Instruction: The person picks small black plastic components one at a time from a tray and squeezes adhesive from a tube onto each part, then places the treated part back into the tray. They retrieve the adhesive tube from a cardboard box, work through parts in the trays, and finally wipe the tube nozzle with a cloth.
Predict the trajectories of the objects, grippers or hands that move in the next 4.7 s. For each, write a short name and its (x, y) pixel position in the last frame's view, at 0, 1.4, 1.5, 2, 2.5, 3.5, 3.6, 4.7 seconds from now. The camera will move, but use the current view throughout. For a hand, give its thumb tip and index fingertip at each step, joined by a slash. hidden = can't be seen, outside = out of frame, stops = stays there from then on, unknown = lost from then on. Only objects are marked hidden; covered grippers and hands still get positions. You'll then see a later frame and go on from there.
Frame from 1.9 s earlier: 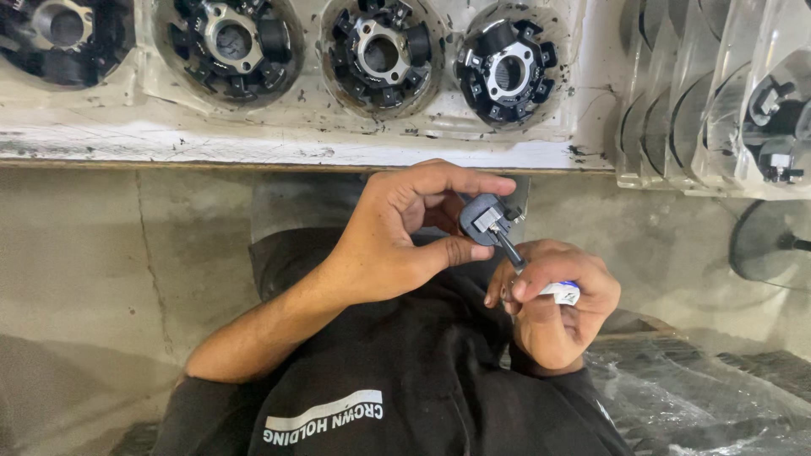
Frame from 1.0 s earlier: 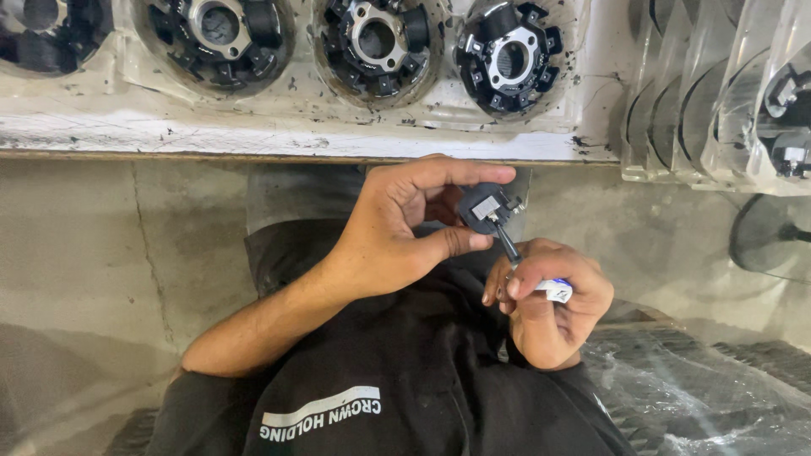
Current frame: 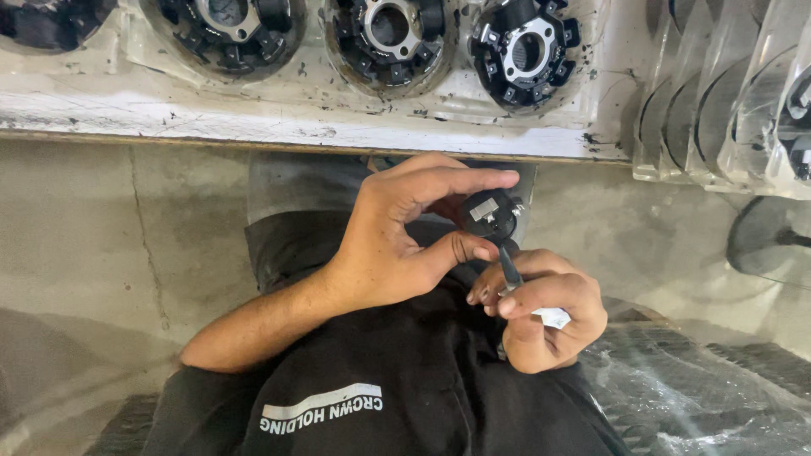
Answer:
small black plastic coil component: (489, 215) (483, 209) (483, 209) (479, 197) (489, 212) (479, 218) stops
squeezed adhesive tube with dark nozzle: (532, 307) (520, 282) (520, 282) (524, 270) (571, 294) (576, 270) (564, 276) (553, 264)
left hand: (497, 255)/(510, 178) (487, 240)/(500, 172) (488, 239)/(499, 173) (484, 215)/(495, 157) (472, 229)/(497, 188) (470, 228)/(501, 205) (470, 226)/(501, 204) (465, 233)/(500, 209)
right hand: (522, 314)/(515, 299) (508, 276)/(501, 286) (509, 275)/(500, 286) (517, 274)/(502, 276) (558, 292)/(550, 277) (592, 290)/(610, 265) (558, 291)/(597, 274) (557, 260)/(553, 250)

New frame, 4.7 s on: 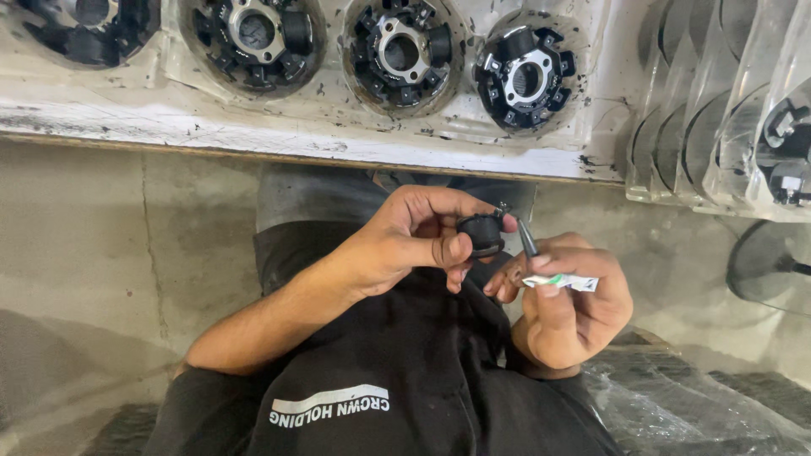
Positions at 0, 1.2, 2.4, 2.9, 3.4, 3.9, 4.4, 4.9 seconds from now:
squeezed adhesive tube with dark nozzle: (550, 279) (539, 284) (556, 272) (541, 256) (562, 253) (545, 193) (423, 40) (96, 97)
right hand: (554, 274)/(550, 265) (527, 281)/(521, 296) (550, 280)/(539, 278) (533, 259)/(527, 258) (546, 253)/(549, 245) (538, 220)/(554, 172) (419, 71)/outside (158, 121)/(35, 55)

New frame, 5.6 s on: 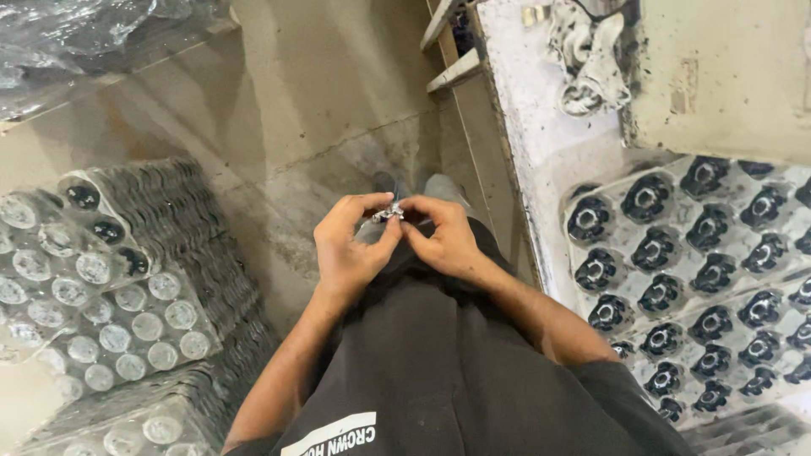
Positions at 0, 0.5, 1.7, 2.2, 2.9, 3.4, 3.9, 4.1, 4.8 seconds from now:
squeezed adhesive tube with dark nozzle: (390, 212) (421, 49) hidden hidden hidden hidden hidden hidden hidden
left hand: (397, 215)/(386, 194) (303, 136)/(291, 112) outside outside outside outside outside outside outside
right hand: (401, 220)/(396, 206) (413, 15)/(404, 26) outside outside outside outside outside outside outside

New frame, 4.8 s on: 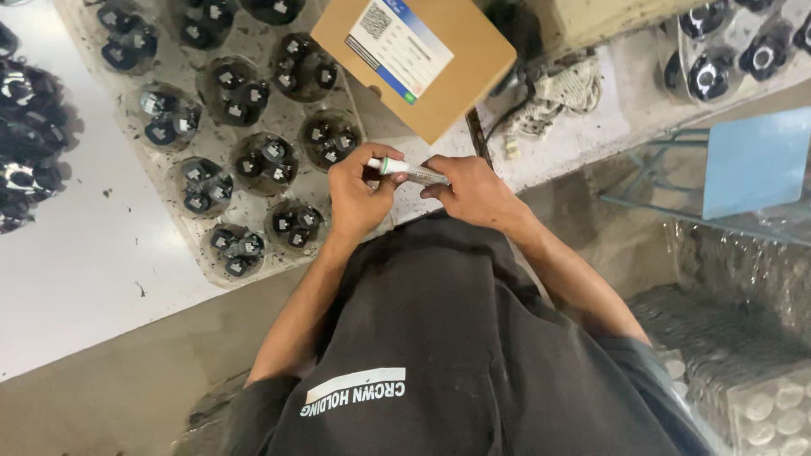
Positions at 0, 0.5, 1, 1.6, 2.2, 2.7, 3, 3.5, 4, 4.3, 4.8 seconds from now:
brown cardboard box: (413, 57) (419, 67) (474, 66) (439, 109) stops
full white and blue adhesive tube: (411, 171) (530, 157) (550, 136) stops
small clear plastic bag: (417, 92) (417, 92) (417, 92) (406, 81) (402, 104) (418, 89) (422, 96) hidden hidden hidden hidden
translucent plastic nozzle: hidden hidden hidden hidden hidden hidden (429, 144) (450, 204) (470, 177) (480, 193) (480, 198)
left hand: (402, 170)/(396, 155) (379, 124)/(357, 80) (403, 76)/(385, 23) (410, 73)/(387, 48) (403, 89)/(390, 68) (414, 83)/(402, 72) (396, 124)/(401, 89) (446, 203)/(455, 192) (469, 183)/(465, 172) (481, 195)/(477, 184) (477, 205)/(469, 202)
right hand: (426, 194)/(425, 170) (519, 171)/(528, 163) (450, 143)/(441, 129) (405, 88)/(394, 73) (382, 74)/(365, 50) (426, 85)/(422, 76) (441, 145)/(439, 142) (455, 202)/(450, 207) (505, 161)/(515, 152) (487, 187)/(486, 184) (552, 111)/(561, 110)

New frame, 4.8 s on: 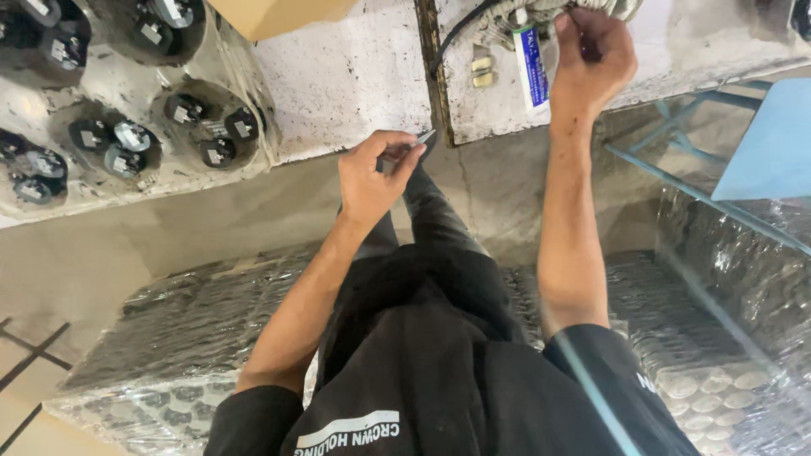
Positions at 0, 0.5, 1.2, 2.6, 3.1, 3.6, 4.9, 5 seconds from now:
full white and blue adhesive tube: (532, 65) (532, 65) (532, 65) (532, 65) (532, 65) (521, 64) (380, 282) (385, 295)
translucent plastic nozzle: (424, 137) (422, 117) (407, 97) (412, 98) (351, 114) (389, 150) (348, 218) (347, 217)
small blade with taped handle: (482, 68) (482, 68) (433, 100) (436, 118) (392, 46) (365, 37) stops
left hand: (419, 146)/(408, 139) (416, 122)/(412, 112) (407, 106)/(407, 98) (401, 108)/(405, 102) (349, 132)/(346, 119) (420, 150)/(401, 151) (367, 221)/(363, 222) (368, 226)/(360, 226)
right hand: (558, 17)/(571, 18) (472, 75)/(495, 59) (437, 105)/(436, 91) (436, 115)/(429, 102) (413, 72)/(415, 47) (498, 59)/(510, 35) (383, 272)/(395, 259) (382, 274)/(398, 262)

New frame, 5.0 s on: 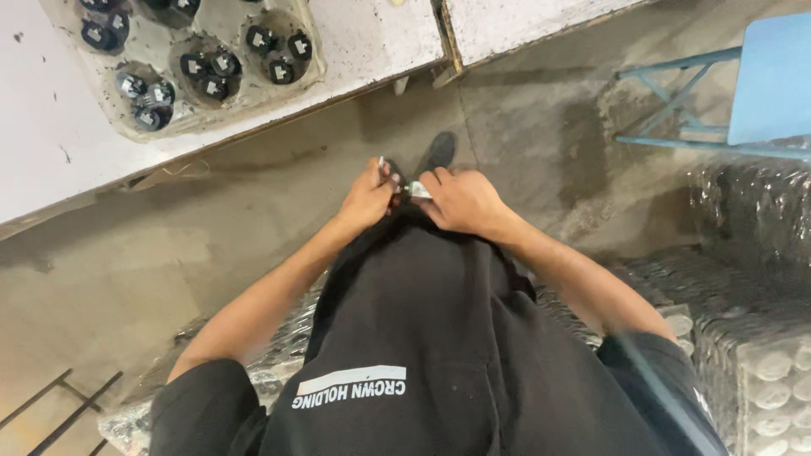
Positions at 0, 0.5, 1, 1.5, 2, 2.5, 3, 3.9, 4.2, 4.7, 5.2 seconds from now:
full white and blue adhesive tube: (421, 191) (489, 227) (529, 221) (622, 210) (657, 207) (755, 56) outside outside outside outside outside
translucent plastic nozzle: (381, 163) (406, 149) (445, 132) (575, 166) (645, 145) (734, 12) outside outside outside outside outside
left hand: (401, 171)/(394, 171) (451, 130)/(443, 126) (453, 113)/(461, 110) (574, 172)/(575, 161) (640, 146)/(659, 133) (737, 24)/outside outside outside outside outside outside
right hand: (417, 203)/(430, 188) (481, 225)/(487, 225) (517, 218)/(523, 216) (588, 203)/(597, 184) (637, 172)/(614, 172) (722, 56)/(695, 59) outside outside outside outside outside

